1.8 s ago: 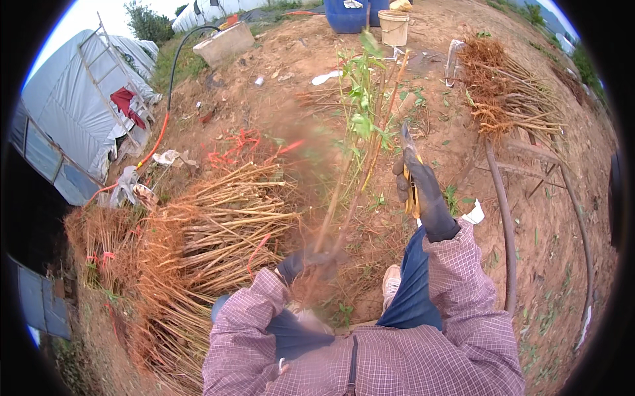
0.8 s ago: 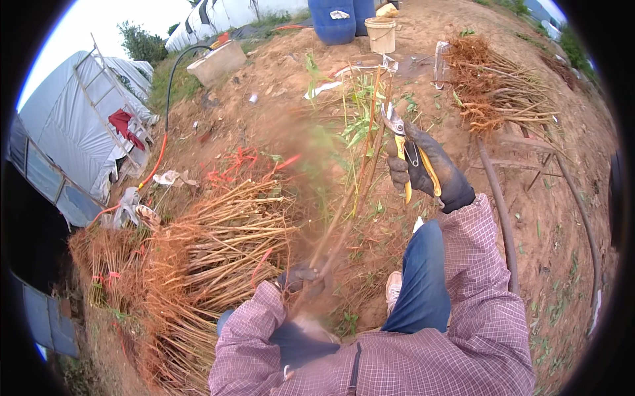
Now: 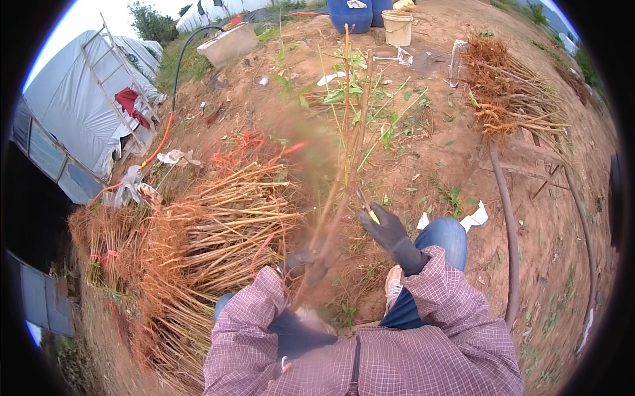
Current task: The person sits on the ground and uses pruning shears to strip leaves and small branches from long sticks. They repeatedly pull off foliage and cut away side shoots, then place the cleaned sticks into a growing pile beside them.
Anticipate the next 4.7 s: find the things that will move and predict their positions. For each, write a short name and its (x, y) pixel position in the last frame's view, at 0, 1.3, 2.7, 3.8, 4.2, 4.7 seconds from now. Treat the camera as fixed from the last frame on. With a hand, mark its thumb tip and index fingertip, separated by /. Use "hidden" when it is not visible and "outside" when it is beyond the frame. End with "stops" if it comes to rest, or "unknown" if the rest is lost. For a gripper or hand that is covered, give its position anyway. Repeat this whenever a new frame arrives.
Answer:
yellow-handled pruning shears: (370, 211) (376, 196) (371, 216) (412, 184) (412, 189) (394, 239)
bunch of thin leafy saplings: (339, 193) (342, 185) (328, 179) (380, 165) (368, 163) (406, 164)
left hand: (317, 261)/(319, 257) (325, 230)/(320, 216) (329, 217)/(325, 208) (380, 228)/(383, 221) (369, 226)/(370, 215) (394, 213)/(397, 188)
right hand: (360, 214)/(365, 211) (368, 193)/(365, 198) (353, 222)/(361, 214) (401, 180)/(415, 169) (398, 189)/(408, 183) (375, 241)/(390, 217)

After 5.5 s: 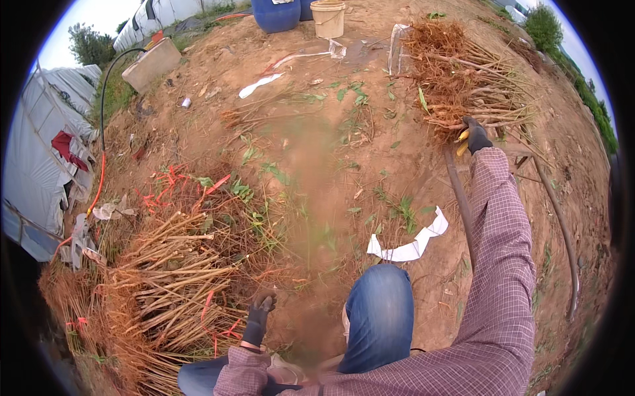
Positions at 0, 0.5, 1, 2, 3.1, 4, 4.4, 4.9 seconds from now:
yellow-handled pruning shears: (463, 139) (484, 122) (475, 142) (429, 226) (304, 303) (281, 295) (302, 284) (280, 307)
bunch of thick bare saplings with roots: hidden hidden hidden (164, 281) (201, 274) (235, 283) (261, 304) (237, 299)
left hand: (269, 298)/(272, 294) (293, 321)/(294, 315) (182, 306)/(178, 297) (151, 285)/(150, 278) (227, 282)/(222, 279) (237, 320)/(241, 297) (241, 329)/(250, 311) (222, 303)/(229, 286)
right hand: (463, 115)/(460, 121) (489, 110)/(485, 113) (468, 181)/(465, 171) (411, 243)/(413, 212) (300, 316)/(300, 291) (270, 316)/(273, 286) (289, 302)/(289, 289) (275, 331)/(272, 313)

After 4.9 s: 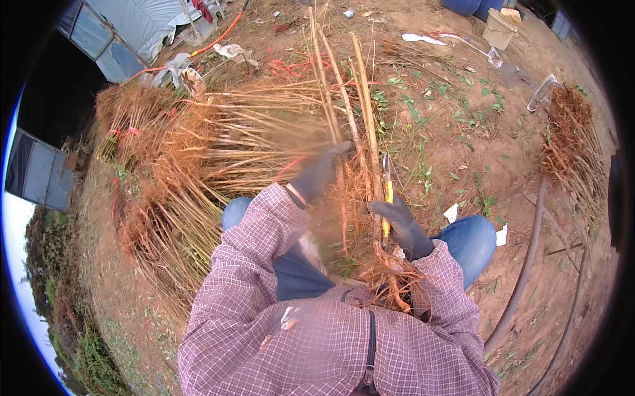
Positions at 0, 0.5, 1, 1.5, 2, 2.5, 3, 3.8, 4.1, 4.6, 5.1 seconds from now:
yellow-handled pruning shears: (388, 188) (405, 181) (369, 138) (358, 139) (410, 205) (378, 174) (369, 187) (397, 181) (399, 181) (396, 185) (399, 194)
bunch of thick bare saplings with roots: (359, 158) (351, 149) (346, 124) (338, 121) (259, 109) (273, 138) (267, 136) (280, 134) (277, 133) (283, 133) (290, 139)
left hand: (349, 151)/(358, 145) (329, 140)/(326, 131) (343, 139)/(366, 144) (348, 141)/(366, 145) (264, 108)/(278, 101) (285, 138)/(277, 129) (291, 143)/(274, 124) (292, 133)/(300, 128) (284, 126)/(301, 123) (290, 128)/(298, 122) (304, 139)/(311, 131)
right hand: (373, 205)/(371, 193) (386, 195)/(389, 179) (350, 150)/(366, 132) (352, 154)/(366, 127) (401, 211)/(400, 197) (367, 176)/(383, 161) (360, 191)/(367, 182) (387, 177)/(394, 173) (388, 176)/(395, 172) (386, 183)/(395, 168) (392, 188)/(402, 175)

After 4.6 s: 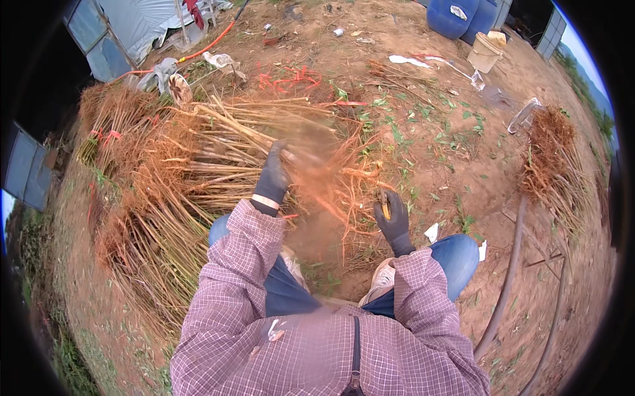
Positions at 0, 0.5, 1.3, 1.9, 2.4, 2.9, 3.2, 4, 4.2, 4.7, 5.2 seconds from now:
yellow-handled pruning shears: (385, 207) (387, 216) (416, 248) (381, 207) (407, 186) (407, 176) (412, 174) (418, 172) (419, 183) (426, 177) (438, 168)
bunch of thick bare saplings with roots: (276, 150) (282, 157) (311, 134) (375, 174) (371, 169) (374, 168) (373, 169) (371, 162) (370, 159) (374, 159) (383, 170)
left hand: (284, 146)/(292, 141) (297, 158)/(303, 151) (323, 163)/(334, 156) (363, 231)/(370, 211) (361, 212)/(364, 193) (351, 199)/(353, 170) (350, 204)/(352, 174) (343, 190)/(348, 168) (342, 188)/(348, 167) (345, 195)/(344, 173) (358, 213)/(367, 192)
right hand: (375, 205)/(385, 191) (380, 210)/(391, 197) (413, 254)/(426, 240) (371, 217)/(378, 201) (409, 194)/(389, 197) (399, 179)/(391, 168) (408, 183)/(394, 182) (427, 166)/(402, 172) (429, 172)/(402, 179) (434, 172)/(406, 176) (449, 166)/(422, 174)

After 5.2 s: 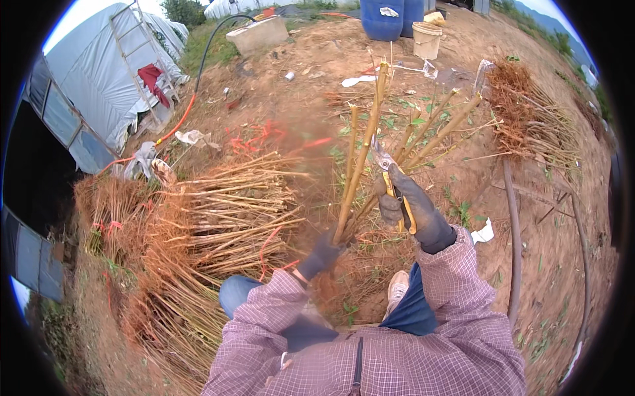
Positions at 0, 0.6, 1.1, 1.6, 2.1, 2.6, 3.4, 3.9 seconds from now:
yellow-handled pruning shears: (391, 178) (407, 154) (404, 161) (412, 162) (410, 163) (411, 187) (384, 185) (393, 185)
bunch of thick bare saplings with roots: (355, 196) (356, 196) (358, 195) (356, 194) (360, 196) (327, 194) (346, 195) (343, 195)
left hand: (345, 242)/(347, 221) (341, 241)/(336, 220) (340, 238)/(333, 218) (341, 240)/(334, 221) (338, 239)/(333, 218) (339, 227)/(332, 216) (346, 241)/(354, 236) (343, 241)/(352, 233)
right hand: (401, 172)/(378, 189) (407, 145)/(390, 157) (401, 152)/(386, 155) (407, 156)/(395, 156) (406, 154)/(394, 164) (411, 191)/(394, 190) (393, 178)/(366, 187) (406, 177)/(386, 191)

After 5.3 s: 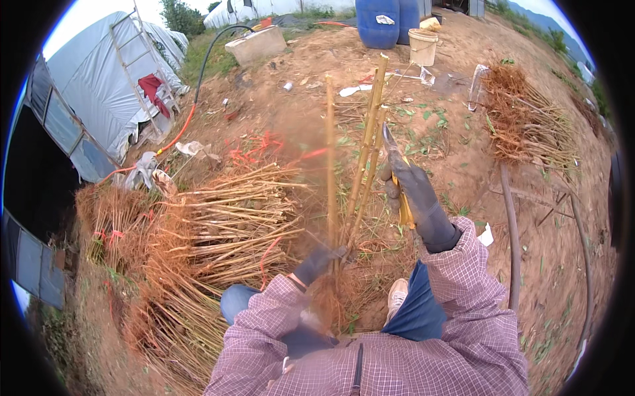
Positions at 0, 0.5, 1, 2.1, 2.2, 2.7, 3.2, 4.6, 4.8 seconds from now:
yellow-handled pruning shears: (397, 168) (397, 151) (402, 180) (409, 156) (396, 171) (391, 166) (373, 241) hidden hidden
bunch of thick bare saplings with roots: (348, 206) (353, 204) (344, 207) (340, 210) (334, 209) (340, 209) (356, 185) hidden hidden
left hand: (345, 249)/(349, 243) (345, 259)/(354, 252) (344, 252)/(349, 241) (344, 260)/(348, 258) (343, 259)/(347, 257) (345, 260)/(350, 255) (357, 215)/(359, 217) (212, 275)/(211, 276) (230, 292)/(228, 289)
right hand: (395, 161)/(379, 177) (412, 143)/(388, 166) (403, 161)/(383, 176) (401, 149)/(392, 163) (391, 167)/(381, 179) (383, 163)/(381, 170) (352, 250)/(372, 225) unknown

